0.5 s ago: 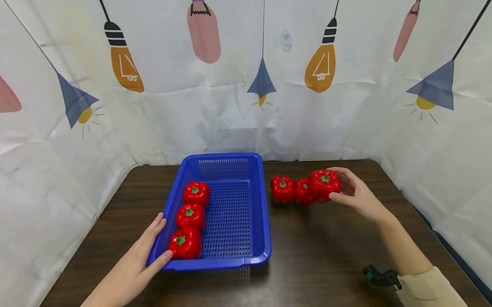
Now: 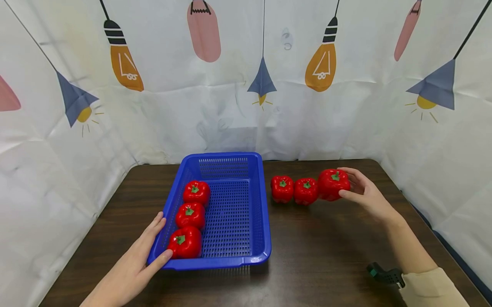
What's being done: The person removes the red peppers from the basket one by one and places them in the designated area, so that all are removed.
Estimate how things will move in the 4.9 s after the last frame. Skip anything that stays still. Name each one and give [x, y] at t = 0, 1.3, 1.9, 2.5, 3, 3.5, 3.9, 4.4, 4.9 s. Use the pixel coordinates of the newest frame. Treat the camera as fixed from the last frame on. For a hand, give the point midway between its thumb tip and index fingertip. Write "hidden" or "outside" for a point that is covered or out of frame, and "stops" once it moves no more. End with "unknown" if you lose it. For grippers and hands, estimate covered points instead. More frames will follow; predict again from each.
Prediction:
right hand: [335, 182] [330, 188] [329, 187] [331, 189] [334, 185] [331, 170] [310, 160] [277, 158] [243, 170]

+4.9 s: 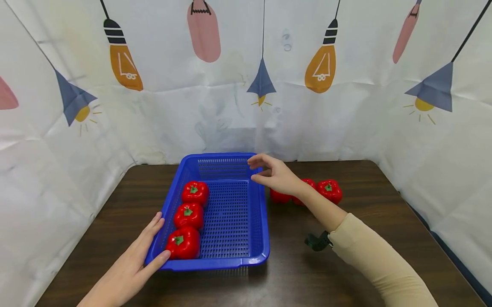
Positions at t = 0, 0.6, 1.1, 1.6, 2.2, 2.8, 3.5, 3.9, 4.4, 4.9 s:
red bell pepper: [195, 194] [195, 194] [195, 194] [195, 194] [195, 192] [200, 190] [203, 188] [209, 181] [225, 176] [247, 181]
right hand: [242, 170] [220, 179] [204, 185] [195, 190] [188, 191] [193, 189] [196, 184] [202, 177] [221, 173] [244, 177]

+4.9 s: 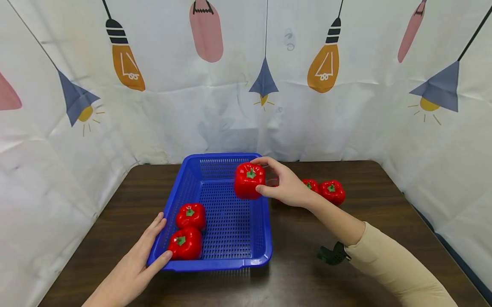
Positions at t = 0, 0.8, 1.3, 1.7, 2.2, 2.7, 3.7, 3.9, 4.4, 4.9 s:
red bell pepper: [249, 181] [280, 189] [290, 200] [290, 207] [288, 215] stops
right hand: [246, 177] [278, 186] [288, 198] [289, 205] [286, 212] stops

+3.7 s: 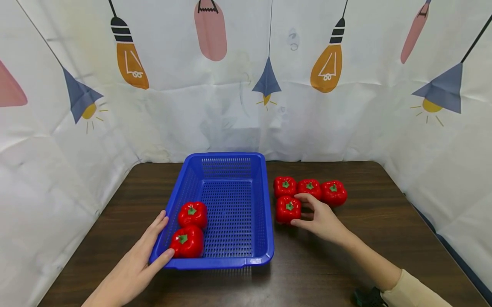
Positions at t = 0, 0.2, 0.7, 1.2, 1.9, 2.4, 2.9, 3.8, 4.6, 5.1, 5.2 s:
right hand: [287, 211] [288, 212] [287, 211] [289, 212] [290, 198] [269, 195] [241, 197] [210, 207] [191, 211] [187, 215] [186, 216]

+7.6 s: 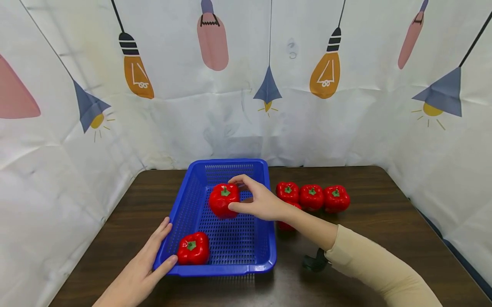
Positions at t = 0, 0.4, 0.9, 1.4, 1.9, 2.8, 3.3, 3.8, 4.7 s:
red bell pepper: [224, 200] [237, 197] [255, 196] [275, 191] [299, 189] [323, 210] [320, 218] [317, 220] [315, 219]
right hand: [221, 196] [234, 193] [253, 192] [275, 186] [303, 184] [326, 207] [321, 216] [317, 219] [317, 221]

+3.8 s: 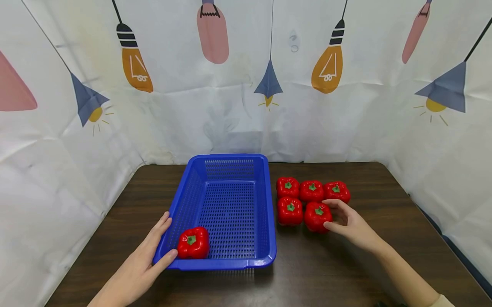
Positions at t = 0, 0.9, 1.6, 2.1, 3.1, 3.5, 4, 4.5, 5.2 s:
right hand: [318, 215] [317, 217] [318, 215] [315, 205] [262, 211] [244, 216] [227, 226] [211, 232] [197, 236]

